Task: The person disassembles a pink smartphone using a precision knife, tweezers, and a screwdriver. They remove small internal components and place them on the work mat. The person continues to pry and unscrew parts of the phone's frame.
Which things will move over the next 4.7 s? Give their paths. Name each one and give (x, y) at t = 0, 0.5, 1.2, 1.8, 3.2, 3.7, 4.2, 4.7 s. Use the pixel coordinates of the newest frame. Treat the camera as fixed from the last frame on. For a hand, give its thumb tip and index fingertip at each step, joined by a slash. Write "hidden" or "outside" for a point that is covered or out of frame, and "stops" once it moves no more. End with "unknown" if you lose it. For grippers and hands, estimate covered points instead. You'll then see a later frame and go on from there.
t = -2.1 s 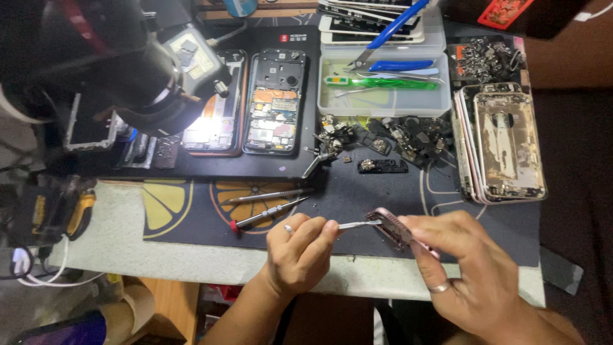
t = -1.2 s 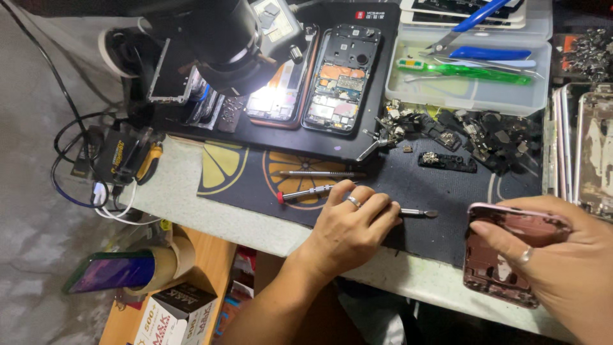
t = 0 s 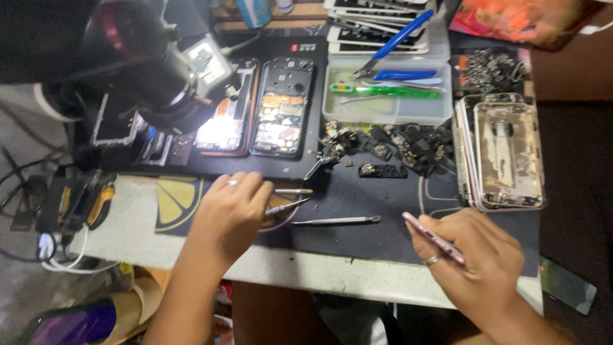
pink smartphone frame: (434, 240) (418, 236) (415, 237) (414, 237) (409, 238) (395, 239) (403, 238) (407, 238)
precision knife with ribbed grey handle: (280, 191) (318, 172) (321, 193) (322, 195) (330, 221) (329, 196) (319, 192) (318, 198)
left hand: (264, 199)/(269, 190) (339, 181)/(302, 138) (346, 210)/(274, 161) (347, 211)/(277, 164) (360, 227)/(356, 212) (364, 221)/(303, 164) (339, 211)/(268, 162) (352, 222)/(274, 175)
right hand: (410, 232)/(427, 225) (409, 227)/(420, 219) (404, 226)/(413, 216) (403, 227)/(413, 218) (398, 229)/(409, 221) (390, 230)/(396, 217) (394, 227)/(403, 218) (397, 230)/(408, 222)

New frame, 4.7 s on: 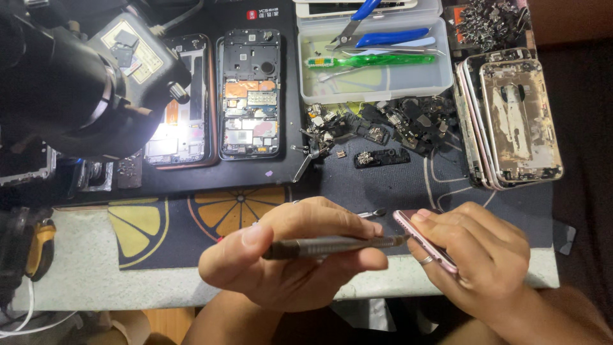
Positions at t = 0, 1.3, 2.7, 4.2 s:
pink smartphone frame: (425, 241) (442, 243) (439, 240) (415, 246)
precision knife with ribbed grey handle: (333, 245) (341, 264) (341, 281) (327, 217)
left hand: (374, 255)/(269, 240) (255, 272)/(367, 243) (276, 309)/(386, 256) (368, 233)/(269, 186)
right hand: (411, 231)/(425, 225) (424, 221)/(439, 220) (420, 222)/(435, 217) (409, 231)/(416, 221)

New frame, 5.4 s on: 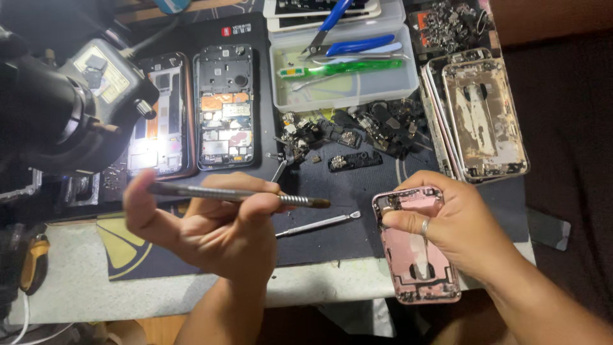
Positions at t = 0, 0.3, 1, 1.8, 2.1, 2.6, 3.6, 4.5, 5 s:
pink smartphone frame: (417, 246) (418, 248) (409, 247) (422, 259) (424, 262) (388, 263) (372, 249) stops
precision knife with ribbed grey handle: (239, 196) (259, 191) (289, 181) (250, 186) (165, 255) (176, 237) (198, 243) stops
left hand: (259, 188)/(146, 180) (285, 181)/(186, 174) (305, 173)/(228, 155) (254, 186)/(171, 185) (169, 242)/(118, 265) (181, 237)/(163, 242) (349, 242)/(354, 216) (352, 246)/(363, 223) (348, 244)/(357, 222)
right hand: (390, 219)/(392, 207) (392, 214)/(387, 195) (397, 203)/(385, 195) (402, 203)/(394, 201) (404, 201)/(394, 198) (384, 216)/(370, 200) (379, 207)/(372, 194) stops

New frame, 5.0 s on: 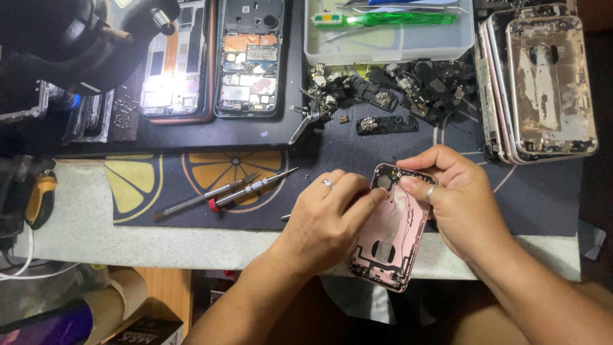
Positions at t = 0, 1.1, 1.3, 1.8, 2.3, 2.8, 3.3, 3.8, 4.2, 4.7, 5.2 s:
pink smartphone frame: (391, 228) (395, 233) (392, 230) (394, 231) (402, 244) (409, 239) (411, 246) (411, 244) (408, 246) (410, 259) (403, 261)
left hand: (369, 213)/(383, 189) (369, 216)/(381, 194) (368, 207)/(383, 181) (368, 209)/(390, 182) (378, 223)/(386, 202) (383, 221)/(373, 214) (383, 221)/(373, 216) (380, 218)/(379, 204) (372, 210)/(377, 171) (380, 203)/(375, 182) (375, 186)/(366, 185)
right hand: (405, 181)/(403, 168) (405, 182)/(403, 168) (406, 182)/(404, 168) (407, 181)/(405, 168) (408, 187)/(403, 172) (410, 189)/(403, 178) (411, 188)/(404, 177) (414, 186)/(406, 174) (414, 185)/(406, 174) (410, 189)/(402, 180) (406, 191)/(398, 183)

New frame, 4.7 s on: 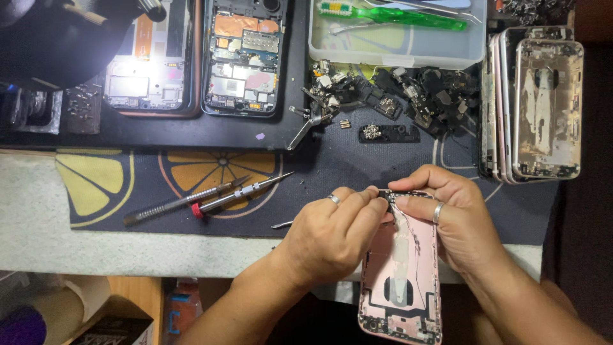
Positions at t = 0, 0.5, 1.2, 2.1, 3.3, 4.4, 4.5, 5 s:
pink smartphone frame: (400, 266) (394, 269) (393, 270) (393, 268) (403, 245) (408, 251) (409, 253) (435, 250)
left hand: (383, 219)/(379, 198) (379, 201)/(371, 201) (376, 193)/(367, 192) (369, 181)/(368, 184) (381, 218)/(397, 205) (394, 236)/(401, 207) (395, 239)/(399, 210) (385, 242)/(397, 210)
right hand: (404, 197)/(397, 188) (400, 200)/(393, 191) (399, 201)/(391, 191) (401, 199)/(392, 188) (411, 194)/(412, 179) (420, 195)/(416, 179) stops

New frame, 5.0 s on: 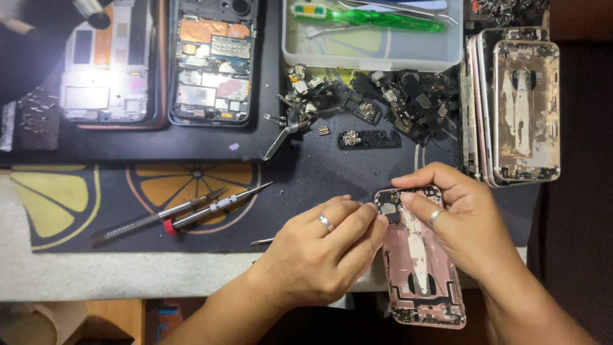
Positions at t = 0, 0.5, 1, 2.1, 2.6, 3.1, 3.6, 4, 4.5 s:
pink smartphone frame: (420, 258) (424, 260) (421, 260) (418, 256) (427, 260) (430, 267) (427, 266) (406, 277) (391, 266)
silver metal pry tool: (263, 241) (263, 241) (263, 241) (263, 241) (263, 241) (295, 204) (290, 208) stops
red-capped precision screwdriver: (218, 206) (218, 206) (218, 206) (218, 206) (218, 206) (218, 206) (226, 201) (222, 203) (265, 210)
left hand: (368, 254)/(379, 221) (371, 252)/(381, 220) (370, 256)/(375, 232) (365, 253)/(373, 241) (329, 240)/(330, 224) (288, 216)/(289, 203) (238, 205)/(230, 191) (232, 208)/(230, 191) (255, 237)/(260, 220)
right hand: (406, 201)/(397, 188) (406, 201)/(399, 189) (407, 203)/(403, 194) (397, 215)/(407, 195) (402, 217)/(412, 194) (401, 228)/(406, 202) (396, 227)/(404, 204) (373, 230)/(380, 209) (360, 227)/(368, 205)

